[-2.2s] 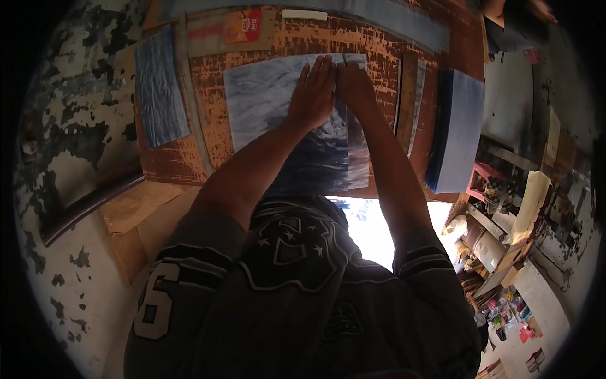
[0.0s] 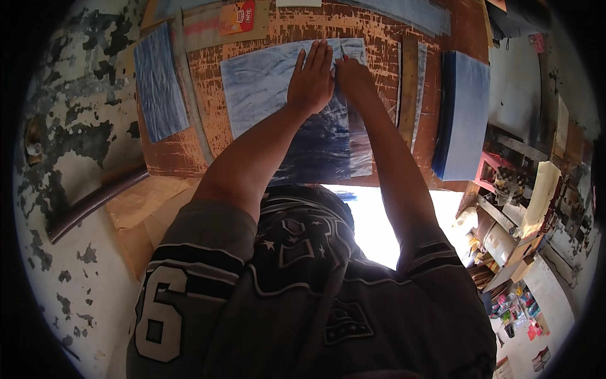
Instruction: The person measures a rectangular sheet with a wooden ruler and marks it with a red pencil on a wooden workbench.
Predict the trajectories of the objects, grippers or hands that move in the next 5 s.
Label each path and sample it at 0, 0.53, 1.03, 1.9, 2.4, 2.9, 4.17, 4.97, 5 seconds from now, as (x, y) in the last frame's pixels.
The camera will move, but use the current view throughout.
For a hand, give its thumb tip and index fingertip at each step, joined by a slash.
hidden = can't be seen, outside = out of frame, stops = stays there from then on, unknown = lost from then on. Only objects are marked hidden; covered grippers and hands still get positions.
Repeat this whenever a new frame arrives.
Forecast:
red-handled craft knife: (344, 57) (351, 145) (358, 194) (338, 48) (354, 152) (363, 151) (361, 172) stops
right hand: (337, 67)/(340, 67) (347, 151)/(353, 153) (353, 199)/(358, 199) (332, 63)/(334, 59) (350, 163)/(355, 161) (355, 164)/(362, 161) (340, 176)/(349, 176) stops

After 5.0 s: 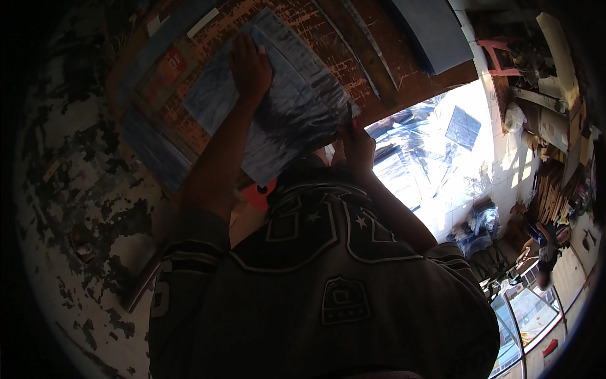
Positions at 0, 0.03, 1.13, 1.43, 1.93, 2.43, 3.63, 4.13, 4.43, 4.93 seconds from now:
red-handled craft knife: (353, 119) (353, 119) (338, 95) (301, 55) (293, 56) (327, 98) (289, 45) (333, 102) (350, 113) (266, 26)
right hand: (340, 128)/(348, 129) (340, 128)/(348, 129) (334, 111)/(341, 104) (303, 70)/(306, 62) (290, 68)/(302, 63) (328, 109)/(333, 104) (294, 55)/(294, 51) (335, 116)/(337, 112) (352, 126)/(355, 120) (266, 36)/(269, 32)

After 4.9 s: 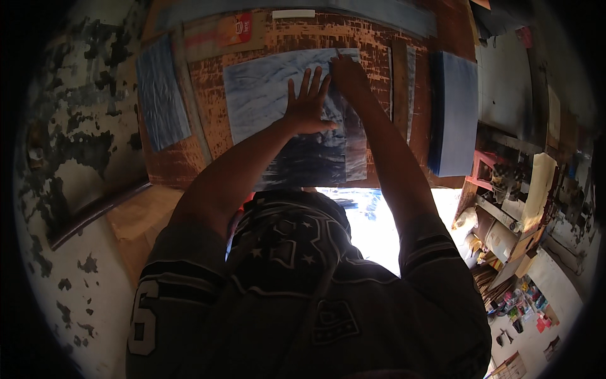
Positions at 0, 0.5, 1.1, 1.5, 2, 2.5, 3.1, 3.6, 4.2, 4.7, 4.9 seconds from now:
red-handled craft knife: (339, 56) (344, 124) (353, 58) (340, 58) (350, 187) (347, 54) (345, 97) (359, 129) (341, 55) (345, 102) (350, 57)
right hand: (333, 64)/(336, 62) (341, 133)/(345, 133) (349, 61)/(354, 70) (333, 71)/(336, 69) (351, 196)/(350, 193) (338, 60)/(346, 60) (339, 110)/(342, 106) (356, 140)/(357, 144) (332, 66)/(335, 66) (340, 112)/(344, 112) (346, 62)/(349, 70)

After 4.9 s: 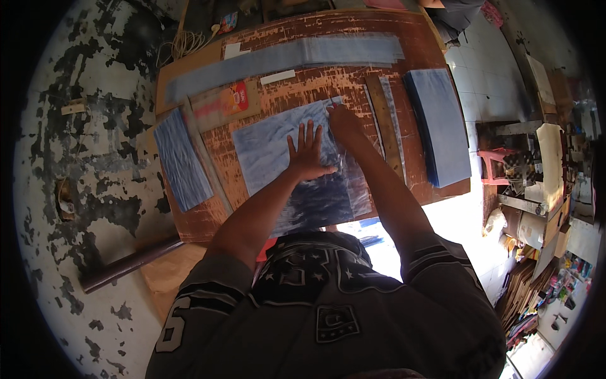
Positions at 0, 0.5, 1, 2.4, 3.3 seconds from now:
red-handled craft knife: (332, 104) (325, 109) (332, 113) (343, 178) (381, 211)
right hand: (330, 110)/(336, 115) (320, 120)/(326, 121) (328, 118)/(333, 121) (338, 187)/(342, 188) (380, 223)/(380, 218)

